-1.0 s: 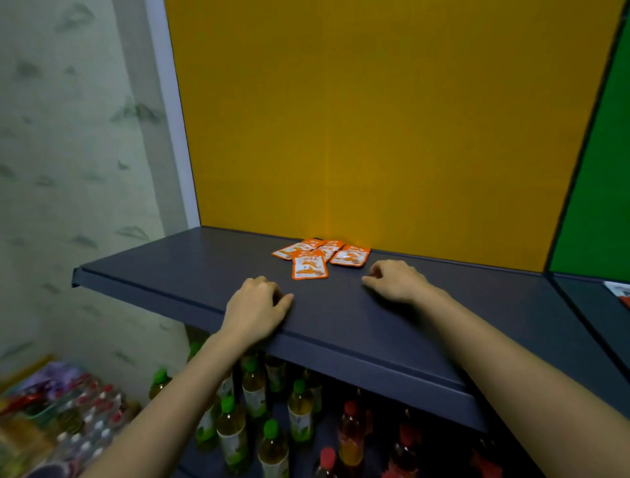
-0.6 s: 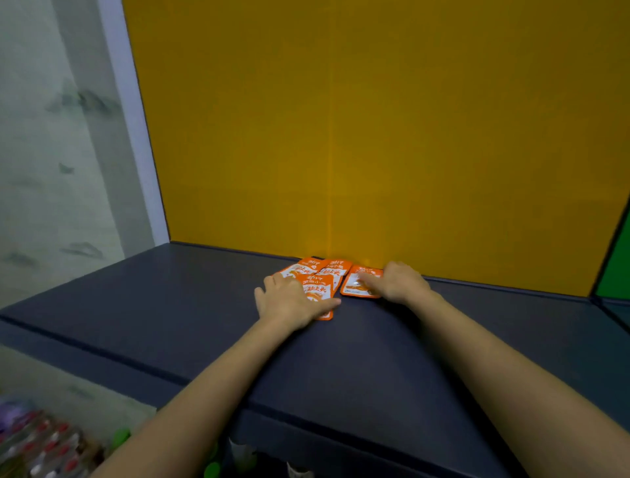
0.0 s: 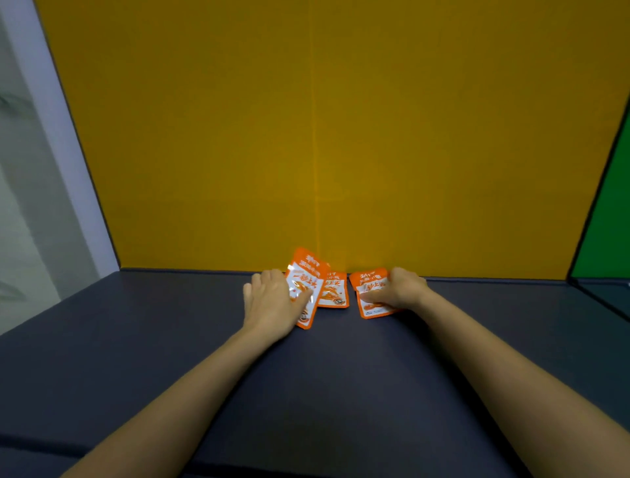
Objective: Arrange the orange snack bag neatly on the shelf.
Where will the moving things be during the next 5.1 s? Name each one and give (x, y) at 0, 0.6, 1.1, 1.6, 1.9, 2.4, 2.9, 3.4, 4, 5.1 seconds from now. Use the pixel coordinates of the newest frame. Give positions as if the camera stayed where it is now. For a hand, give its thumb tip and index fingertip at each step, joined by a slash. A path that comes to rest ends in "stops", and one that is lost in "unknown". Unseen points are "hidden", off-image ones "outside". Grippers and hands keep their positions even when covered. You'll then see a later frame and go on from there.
orange snack packet: (373, 294) (373, 290) (368, 295) (402, 299) (552, 313) outside outside outside outside hidden
bunch of orange snack packets: (307, 288) (306, 288) (329, 294) (347, 289) (444, 298) outside outside outside outside outside
left hand: (307, 285)/(279, 281) (318, 290)/(308, 286) (344, 290)/(335, 282) (359, 290)/(353, 287) (457, 288)/(452, 287) outside outside outside outside outside
right hand: (357, 294)/(383, 282) (359, 286)/(389, 277) (353, 293)/(380, 281) (390, 292)/(416, 280) (535, 307)/(557, 287) outside outside outside outside outside

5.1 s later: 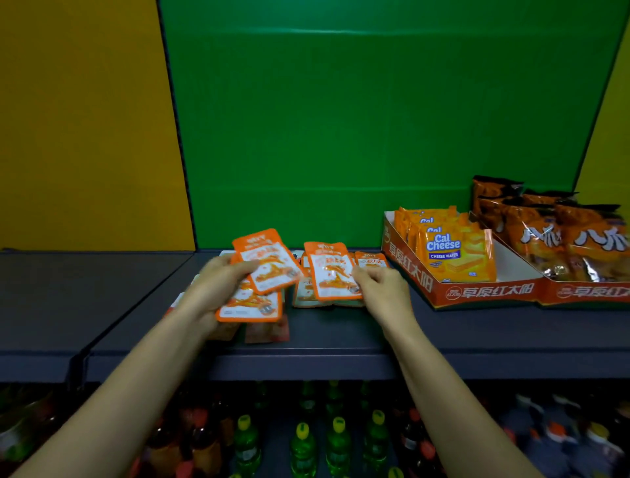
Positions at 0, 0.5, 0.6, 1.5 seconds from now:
bunch of orange snack packets: (258, 276) (256, 284) (263, 288) (347, 300)
orange snack packet: (333, 271) (312, 314) (311, 318) (308, 312)
left hand: (262, 264)/(266, 265) (263, 272)/(259, 273) (271, 276)/(265, 276) (344, 273)/(327, 267)
right hand: (353, 265)/(353, 294) (336, 293)/(341, 313) (334, 293)/(344, 312) (415, 302)/(432, 326)

